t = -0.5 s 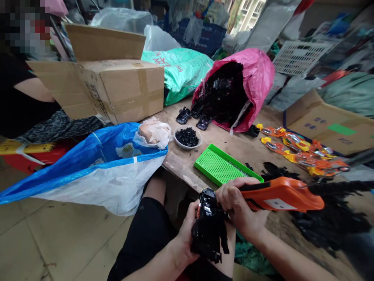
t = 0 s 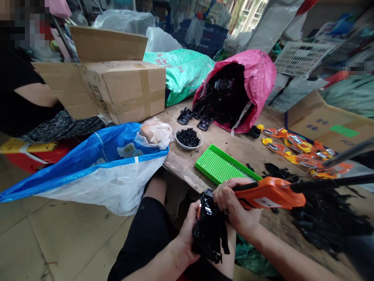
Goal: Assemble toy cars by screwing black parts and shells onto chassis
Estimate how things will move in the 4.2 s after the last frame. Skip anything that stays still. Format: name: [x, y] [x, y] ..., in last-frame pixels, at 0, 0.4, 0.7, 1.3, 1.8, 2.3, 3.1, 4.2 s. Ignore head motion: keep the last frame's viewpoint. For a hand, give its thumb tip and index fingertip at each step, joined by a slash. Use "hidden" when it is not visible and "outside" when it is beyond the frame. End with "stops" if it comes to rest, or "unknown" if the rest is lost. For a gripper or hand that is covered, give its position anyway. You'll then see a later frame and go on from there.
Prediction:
orange electric screwdriver: [260, 194] [287, 191] [314, 187] [335, 146] [315, 134] [309, 133] [311, 129] [291, 122]

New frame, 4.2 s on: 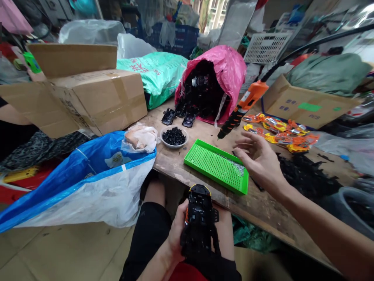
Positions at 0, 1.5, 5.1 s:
yellow and black toy car: hidden [203, 230] [180, 202]
right hand: [233, 150]/[239, 136] [201, 196]/[197, 191] [183, 219]/[186, 227]

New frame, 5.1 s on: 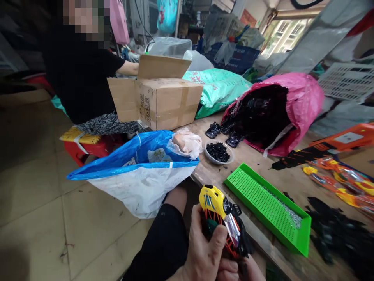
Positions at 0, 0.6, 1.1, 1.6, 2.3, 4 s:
yellow and black toy car: [223, 221] [224, 185] hidden hidden hidden hidden
black toy car chassis: [234, 139] [234, 139] [234, 139] [234, 139] [234, 137] outside
left hand: [220, 224]/[209, 205] [202, 214]/[212, 213] unknown
right hand: [224, 241]/[223, 251] [241, 189]/[236, 189] unknown

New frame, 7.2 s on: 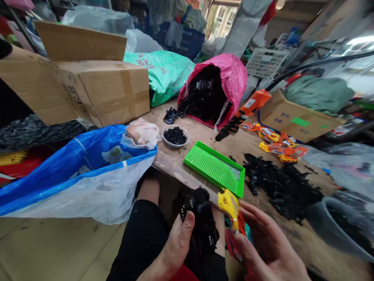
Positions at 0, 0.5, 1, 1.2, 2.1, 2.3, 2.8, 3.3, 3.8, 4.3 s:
black toy car chassis: [200, 221] [201, 232] [213, 227] [217, 231] [218, 236] [217, 240] [220, 245] [219, 244] [201, 226] [184, 226]
yellow and orange car shell: [235, 226] [213, 217] [230, 223] [238, 225] [233, 223] [232, 227] [229, 228] [228, 227] [212, 213] [195, 217]
left hand: [189, 209]/[199, 204] [196, 218]/[205, 205] [230, 262]/[198, 204] [239, 272]/[199, 206] [232, 256]/[196, 213] [229, 257]/[197, 216] [220, 259]/[199, 222] [221, 254]/[198, 219] [209, 235]/[186, 207] [190, 215]/[183, 202]
right hand: [236, 233]/[241, 206] [211, 226]/[214, 204] unknown

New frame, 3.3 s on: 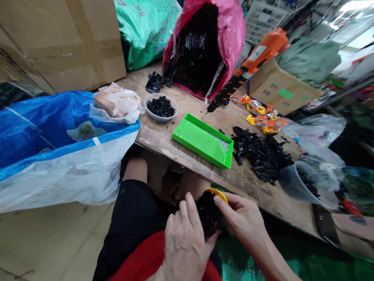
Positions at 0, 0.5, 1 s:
black toy car chassis: [208, 212] [191, 200] [174, 202]
yellow and orange car shell: [217, 197] [202, 186] [185, 193]
left hand: [209, 220]/[188, 194] [199, 206]/[175, 184] [180, 192]/[172, 179]
right hand: [212, 195]/[207, 195] [215, 187]/[199, 184] [198, 194]/[189, 190]

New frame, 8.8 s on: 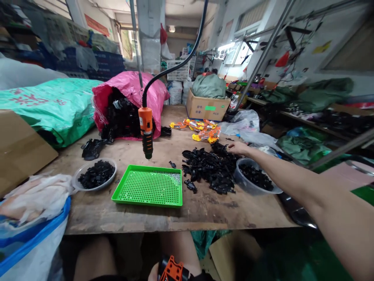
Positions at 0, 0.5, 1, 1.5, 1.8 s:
small black plastic part: hidden hidden [222, 167] [205, 213] [205, 211]
right hand: [224, 150]/[225, 148] [227, 145]/[227, 144] [223, 168]/[219, 167] [217, 222]/[208, 219] [207, 216]/[208, 208]

